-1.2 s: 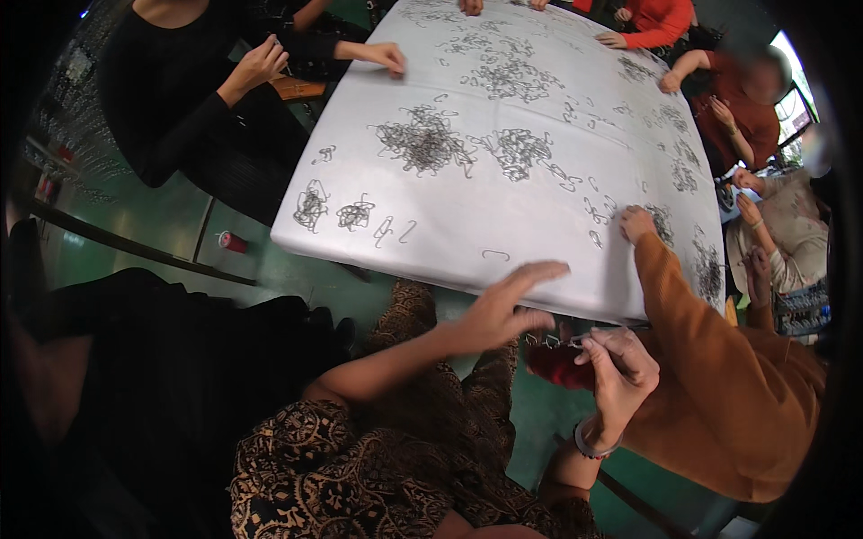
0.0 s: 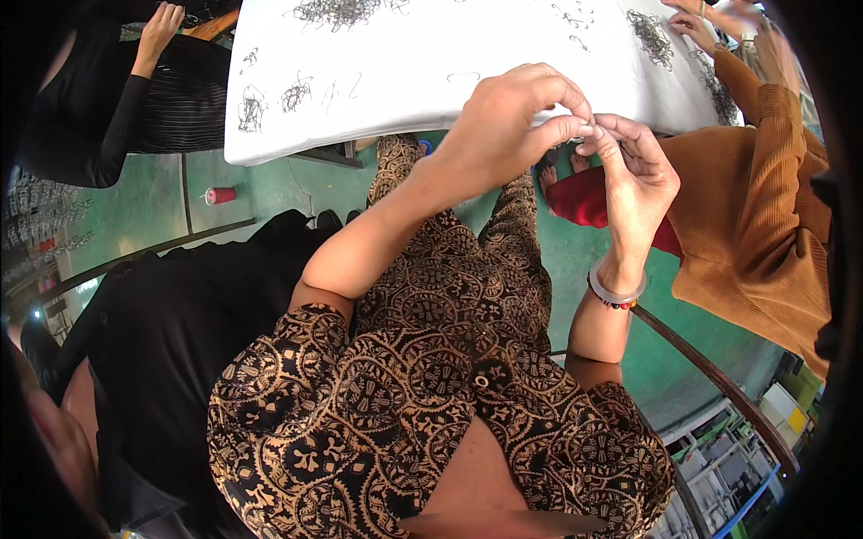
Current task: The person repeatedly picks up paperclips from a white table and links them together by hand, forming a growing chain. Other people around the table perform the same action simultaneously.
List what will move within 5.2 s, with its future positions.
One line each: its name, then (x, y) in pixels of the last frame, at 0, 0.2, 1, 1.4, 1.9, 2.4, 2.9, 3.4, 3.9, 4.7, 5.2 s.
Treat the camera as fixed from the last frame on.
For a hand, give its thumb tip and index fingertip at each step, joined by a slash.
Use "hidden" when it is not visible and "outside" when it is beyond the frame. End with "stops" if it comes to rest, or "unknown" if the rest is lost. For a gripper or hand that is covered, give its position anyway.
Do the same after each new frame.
metal paperclip chain: (588, 129) (594, 113) (552, 227) (600, 184) (600, 193) (599, 168) (613, 154) (564, 156) (550, 161) (627, 107) hidden
metal paperclip: hidden hidden (588, 58) (596, 44) (581, 46) (640, 117) (630, 144) hidden hidden hidden hidden
left hand: (578, 122)/(578, 110) (584, 115)/(584, 99) (588, 176)/(594, 169) (595, 180)/(596, 172) (589, 189)/(594, 179) (588, 174)/(590, 162) (602, 169)/(604, 132) (404, 13)/(400, 15) (486, 33)/(488, 34) (620, 106)/(621, 92) unknown
right hand: (595, 126)/(593, 114) (593, 121)/(593, 106) (597, 65)/(598, 60) (599, 49)/(601, 47) (584, 46)/(581, 41) (634, 125)/(635, 110) (643, 152)/(640, 136) (614, 148)/(614, 145) (616, 141)/(614, 131) (629, 120)/(633, 99) (730, 127)/(728, 94)

